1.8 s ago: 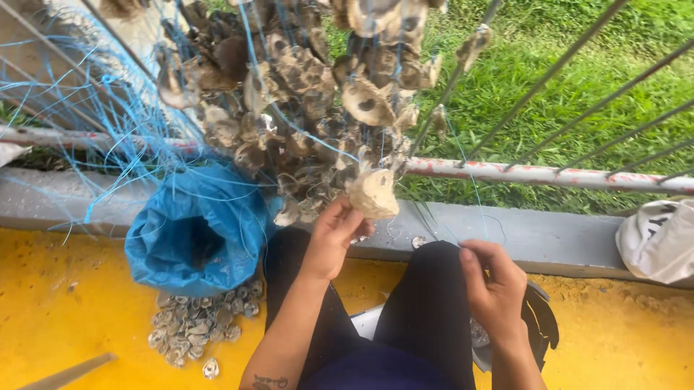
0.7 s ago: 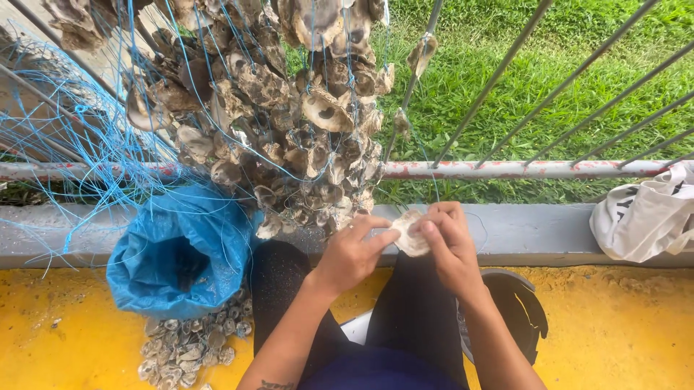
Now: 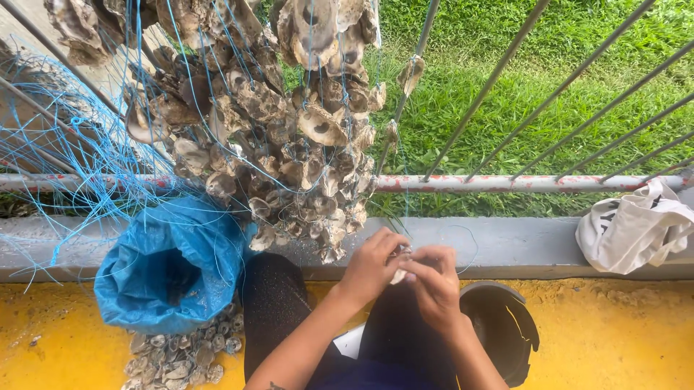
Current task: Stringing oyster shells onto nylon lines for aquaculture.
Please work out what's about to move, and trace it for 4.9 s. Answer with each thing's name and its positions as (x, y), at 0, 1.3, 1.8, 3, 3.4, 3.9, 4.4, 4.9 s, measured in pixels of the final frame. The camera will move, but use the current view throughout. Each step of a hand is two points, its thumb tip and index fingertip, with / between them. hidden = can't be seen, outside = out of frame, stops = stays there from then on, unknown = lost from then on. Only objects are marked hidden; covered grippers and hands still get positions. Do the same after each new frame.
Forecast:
pale oyster shell: (400, 266) (378, 258) (376, 260) (380, 267) (379, 273) (381, 277) (381, 269) (383, 269)
blue nylon line strung with shells: (407, 206) (394, 265) (392, 265) (388, 221) (392, 219) (396, 226) (390, 232) (385, 241)
left hand: (407, 257)/(407, 244) (382, 247)/(382, 240) (380, 250)/(380, 244) (387, 259)/(382, 240) (387, 264)/(385, 245) (389, 266)/(388, 248) (384, 257)/(382, 248) (383, 257)/(379, 249)
right hand: (408, 273)/(404, 263) (406, 306)/(403, 298) (415, 291)/(408, 282) (400, 248)/(389, 236) (394, 252)/(385, 243) (396, 261)/(391, 253) (395, 294)/(386, 286) (372, 346)/(376, 340)

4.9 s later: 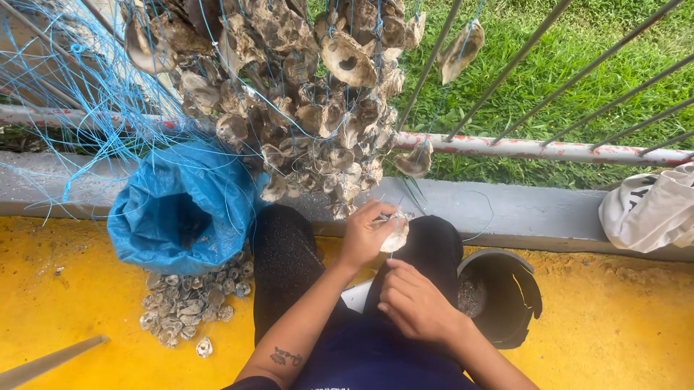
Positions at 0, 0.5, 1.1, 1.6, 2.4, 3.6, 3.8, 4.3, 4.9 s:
pale oyster shell: (395, 233) (391, 232) (405, 214) (403, 173) stops
brownish oyster shell: hidden hidden hidden hidden hidden (338, 185) (354, 180) (183, 205) hidden
blue nylon line strung with shells: (401, 204) (397, 209) (413, 191) (407, 228) (401, 190) (405, 208) (407, 203) (400, 197) (406, 181)
left hand: (398, 221)/(394, 212) (398, 221)/(397, 212) (389, 230)/(381, 200) (169, 229)/(173, 224) (193, 215)/(192, 213) (327, 198)/(336, 182) (345, 198)/(350, 190) (179, 209)/(173, 209) (174, 185)/(188, 185)
right hand: (380, 308)/(385, 303) (381, 310)/(391, 312) (395, 288)/(397, 290) (401, 262)/(396, 256) (396, 223)/(394, 215) (406, 223)/(405, 216) (406, 222)/(404, 215) (404, 224)/(403, 218) (399, 211)/(398, 204)

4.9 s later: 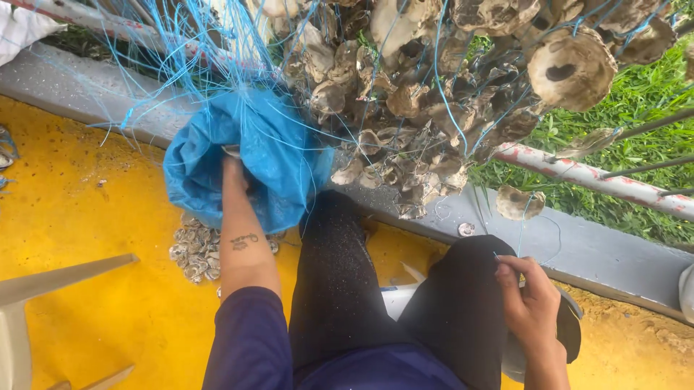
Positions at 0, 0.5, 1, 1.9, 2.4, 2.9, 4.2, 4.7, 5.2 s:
white oyster shell with dark spot: hidden hidden hidden (210, 124) (369, 195) (452, 226) (474, 269) (449, 283) (442, 296)
blue nylon line strung with shells: (520, 234) (521, 232) (530, 240) (530, 262) (522, 265) (528, 257) (520, 268) (501, 261) (495, 274)
left hand: (236, 143)/(248, 145) (260, 141)/(261, 148) (251, 165)/(242, 170) (193, 132)/(185, 128) (364, 189)/(373, 173) (462, 253)/(476, 245) (451, 268)/(453, 254) (443, 293)/(441, 283) (449, 281)/(454, 278)
right hand: (501, 266)/(501, 257) (495, 266)/(496, 256) (503, 276)/(505, 264) (513, 292)/(514, 286) (507, 289)/(503, 279) (506, 271)/(509, 264) (497, 294)/(491, 285) (469, 310)/(454, 295) (448, 316)/(446, 303)

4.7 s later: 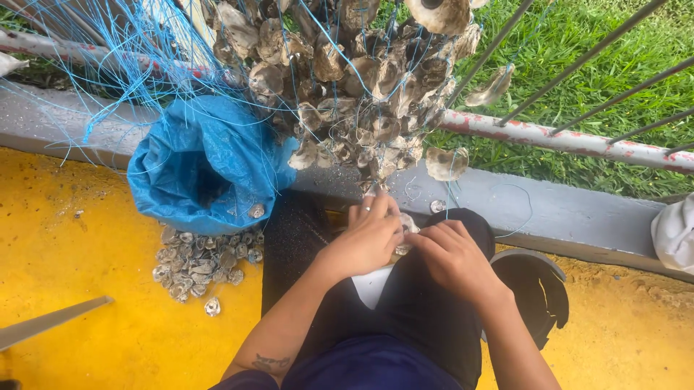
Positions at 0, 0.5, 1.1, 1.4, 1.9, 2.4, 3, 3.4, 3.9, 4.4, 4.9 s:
white oyster shell with dark spot: (404, 230) (402, 246) (436, 228) (442, 221) (446, 230) (436, 228) (439, 223) (431, 219) (433, 220) (426, 205) (428, 191)
blue nylon line strung with shells: (448, 200) (448, 216) (444, 204) (455, 210) (452, 217) (446, 206) (445, 210) (441, 209) (443, 211) (447, 219) (432, 222)
left hand: (401, 241)/(400, 233) (406, 230)/(412, 227) (441, 215)/(433, 209) (449, 219)/(450, 211) (452, 229)/(449, 220) (442, 213)/(442, 217) (438, 212)/(438, 206) (433, 208)/(435, 210) (433, 210)/(428, 212) (422, 204)/(414, 205) (431, 199)/(419, 196)
right hand: (426, 251)/(407, 237) (411, 265)/(407, 253) (447, 242)/(450, 237) (457, 226)/(459, 219) (464, 216)/(465, 211) (452, 221)/(455, 207) (454, 219)/(462, 214) (449, 226)/(452, 218) (456, 222)/(461, 216) (461, 225)/(466, 222) (444, 235)/(446, 226)

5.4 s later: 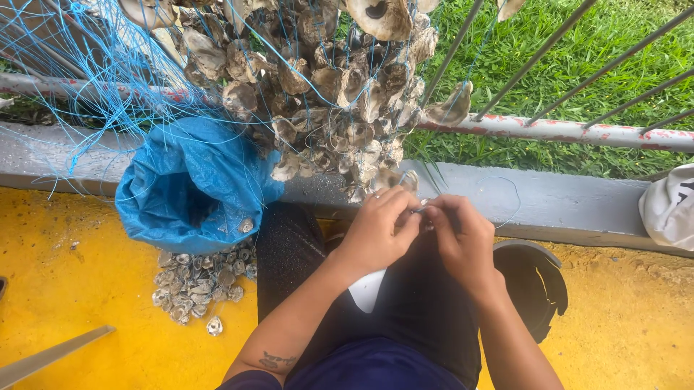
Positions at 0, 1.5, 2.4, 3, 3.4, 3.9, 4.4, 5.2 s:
white oyster shell with dark spot: (408, 184) hidden hidden (414, 232) (409, 235) (400, 239) (418, 210) (431, 165)
blue nylon line strung with shells: (418, 209) (414, 202) (410, 207) (416, 204) (413, 216) (403, 226) (438, 168) (482, 34)
left hand: (419, 220)/(416, 210) (412, 205)/(409, 197) (406, 203)/(408, 203) (409, 204)/(407, 205) (409, 208)/(402, 206) (405, 213)/(400, 212) (415, 250)/(421, 241) (345, 263)/(344, 251)
right hand: (431, 208)/(435, 203) (421, 208)/(426, 202) (415, 211)/(419, 206) (417, 215)/(421, 212) (420, 230)/(422, 225) (407, 253)/(407, 245) (399, 264)/(401, 252) outside

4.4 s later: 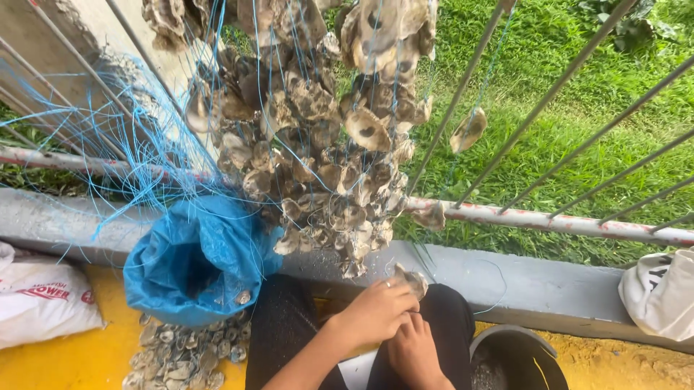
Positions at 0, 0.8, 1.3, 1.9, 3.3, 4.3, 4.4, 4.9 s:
white oyster shell with dark spot: (410, 282) (419, 242) (419, 242) hidden hidden hidden hidden hidden
blue nylon line strung with shells: (425, 244) (449, 147) (449, 147) hidden hidden hidden hidden hidden
bare blue nylon line: hidden outside outside (518, 1) (447, 308) (382, 332) (382, 333) (390, 298)
left hand: (407, 319)/(412, 311) (341, 334)/(340, 322) (332, 332)/(330, 322) (349, 331)/(347, 323) (338, 311)/(336, 289) (222, 274)/(220, 276) (221, 275)/(218, 276) (188, 260)/(176, 254)
right hand: (394, 338)/(395, 324) outside outside (431, 169)/(429, 176) (403, 328)/(391, 317) (394, 335)/(390, 332) (393, 336)/(389, 332) (404, 303)/(402, 297)

